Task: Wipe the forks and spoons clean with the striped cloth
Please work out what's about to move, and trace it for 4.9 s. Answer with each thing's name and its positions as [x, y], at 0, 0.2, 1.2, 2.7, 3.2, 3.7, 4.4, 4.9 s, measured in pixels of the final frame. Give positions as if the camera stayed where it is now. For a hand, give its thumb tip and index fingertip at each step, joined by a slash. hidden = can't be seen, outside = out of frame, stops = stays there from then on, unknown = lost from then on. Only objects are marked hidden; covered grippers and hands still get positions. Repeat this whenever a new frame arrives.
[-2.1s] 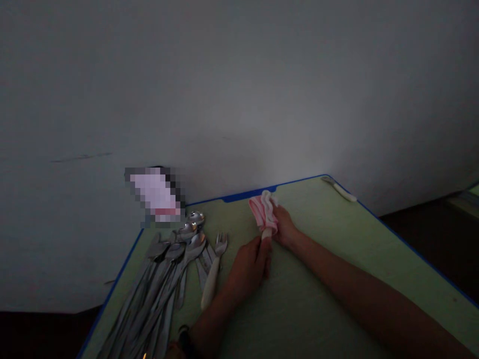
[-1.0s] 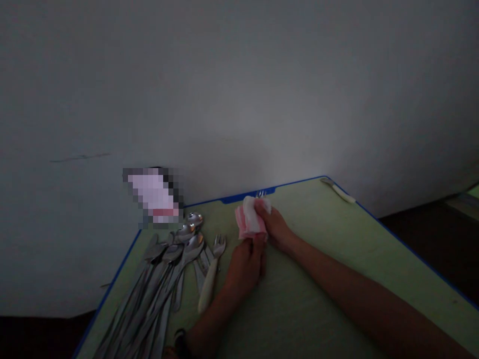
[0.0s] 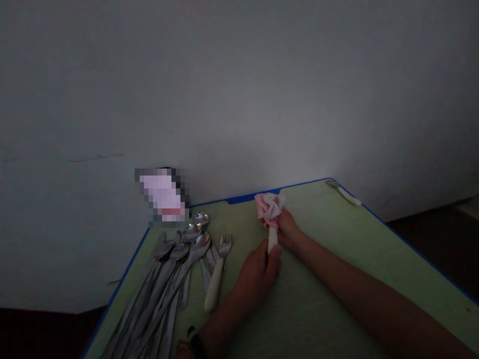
pink and white striped cloth: [269, 207] [267, 207] [266, 202] hidden [266, 209] [264, 208] [257, 214] [258, 215]
small fork with white handle: [272, 233] [270, 231] [266, 226] [273, 224] [272, 224] [272, 226] [264, 229] [264, 223]
left hand: [278, 247]/[279, 266] [276, 242]/[277, 258] [267, 237]/[272, 247] [276, 248]/[281, 257] [273, 248]/[287, 260] [278, 245]/[278, 254] [274, 239]/[275, 256] [274, 239]/[275, 266]
right hand: [267, 204]/[266, 206] [266, 205]/[265, 207] [278, 196]/[263, 200] unknown

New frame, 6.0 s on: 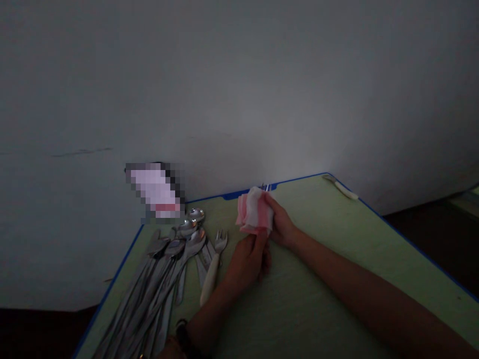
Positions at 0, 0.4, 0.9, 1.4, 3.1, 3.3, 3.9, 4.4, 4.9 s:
pink and white striped cloth: [254, 210] [255, 210] [256, 209] [264, 203] [256, 206] [237, 219] [243, 220] stops
small fork with white handle: [262, 219] [263, 218] [265, 219] [270, 226] [244, 213] [251, 211] [291, 176] [327, 191] [333, 190]
left hand: [266, 231]/[269, 256] [264, 230]/[269, 247] [266, 231]/[268, 255] [274, 236]/[270, 264] [253, 226]/[259, 239] [262, 230]/[261, 242] [272, 244]/[274, 250] [275, 247]/[275, 253] [275, 248]/[275, 253]
right hand: [262, 195]/[250, 203] [258, 201]/[251, 205] [262, 196]/[250, 201] [266, 194]/[258, 199] [264, 196]/[264, 188] [259, 202]/[253, 204] [287, 181]/[284, 180] [329, 194]/[322, 192] [336, 193]/[330, 193]

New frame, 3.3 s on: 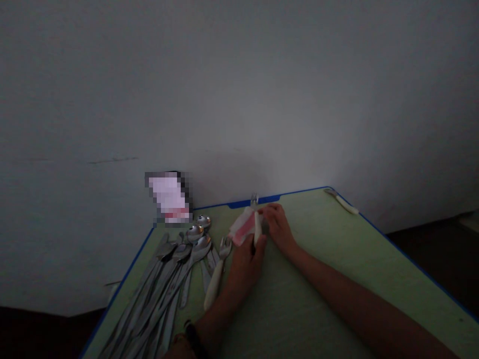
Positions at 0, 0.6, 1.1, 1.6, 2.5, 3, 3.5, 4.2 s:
pink and white striped cloth: [243, 227] [248, 228] [248, 228] [248, 228] [248, 228] [243, 229] [253, 223] [266, 208]
small fork with white handle: [257, 219] [293, 189] [327, 205] [333, 203] [331, 205] [333, 202] stops
small fork with white handle: [218, 270] [218, 270] [218, 270] [218, 270] [218, 270] [218, 270] [234, 254] [254, 233]
left hand: [266, 238]/[265, 249] [274, 252]/[276, 259] [277, 255]/[278, 261] [277, 256]/[278, 262] [275, 254]/[277, 259] [233, 238]/[233, 241] unknown
right hand: [264, 212]/[258, 214] [291, 193]/[288, 193] [330, 207]/[323, 205] [337, 207]/[331, 206] [322, 208]/[316, 201] [248, 240]/[243, 230] [261, 223]/[258, 218] [278, 203]/[270, 200]

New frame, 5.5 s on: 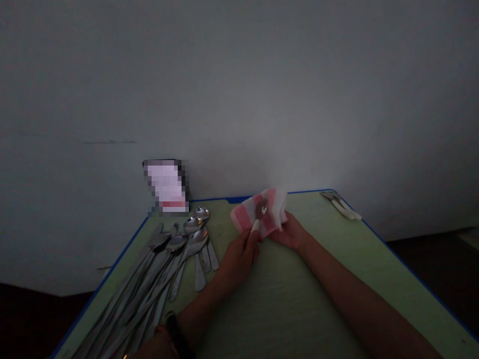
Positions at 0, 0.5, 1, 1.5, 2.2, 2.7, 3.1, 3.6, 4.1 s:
pink and white striped cloth: [259, 213] [259, 216] [259, 218] [259, 220] stops

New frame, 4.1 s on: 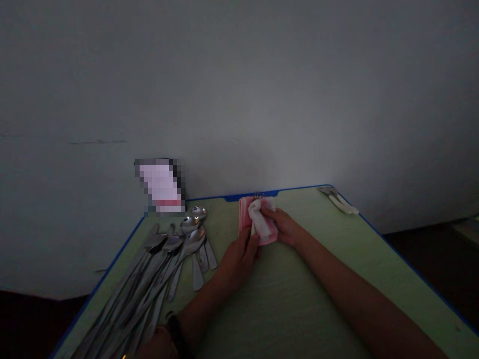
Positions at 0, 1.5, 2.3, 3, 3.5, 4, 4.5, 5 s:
pink and white striped cloth: [257, 219] [258, 219] [260, 209] [262, 213] stops
small fork with white handle: [254, 227] [256, 228] [268, 229] [268, 228] [267, 229] [268, 230] [267, 229] [264, 221]
left hand: [258, 235]/[261, 236] [261, 238]/[262, 248] [269, 248]/[265, 261] [270, 251]/[266, 265] [269, 255]/[268, 257] [270, 251]/[267, 257] [268, 247]/[266, 258] [265, 244]/[266, 247]
right hand: [260, 210]/[256, 210] [262, 205]/[256, 211] [269, 195]/[260, 202] [265, 202]/[259, 206] stops

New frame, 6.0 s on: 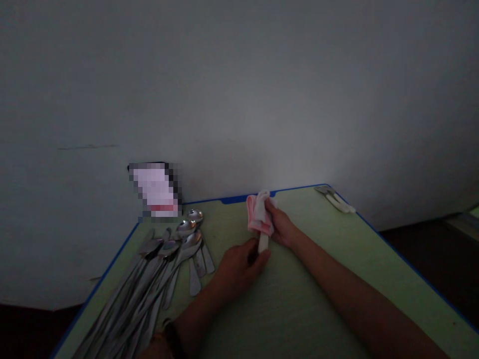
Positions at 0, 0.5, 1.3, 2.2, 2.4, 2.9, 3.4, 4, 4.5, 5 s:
pink and white striped cloth: [260, 212] [256, 217] [257, 219] [254, 214] [258, 219] [261, 212] [272, 211] [264, 215] [268, 215] [262, 215]
small fork with white handle: [264, 234] [262, 235] [258, 233] [250, 229] [249, 226] [249, 222] [266, 224] [262, 235] [262, 234] [256, 228]
left hand: [267, 252]/[262, 260] [267, 252]/[263, 260] [262, 245]/[261, 252] [250, 235]/[257, 245] [244, 231]/[245, 228] [244, 233]/[250, 225] [266, 254]/[275, 248] [264, 258]/[274, 254] [265, 252]/[272, 237] [252, 236]/[258, 246]
right hand: [264, 199]/[256, 203] [258, 208]/[256, 209] [259, 208]/[257, 208] [259, 207]/[256, 206] [260, 210]/[258, 208] [270, 196]/[261, 200] [276, 195]/[270, 204] [268, 197]/[261, 207] [278, 194]/[269, 205] [263, 203]/[256, 207]

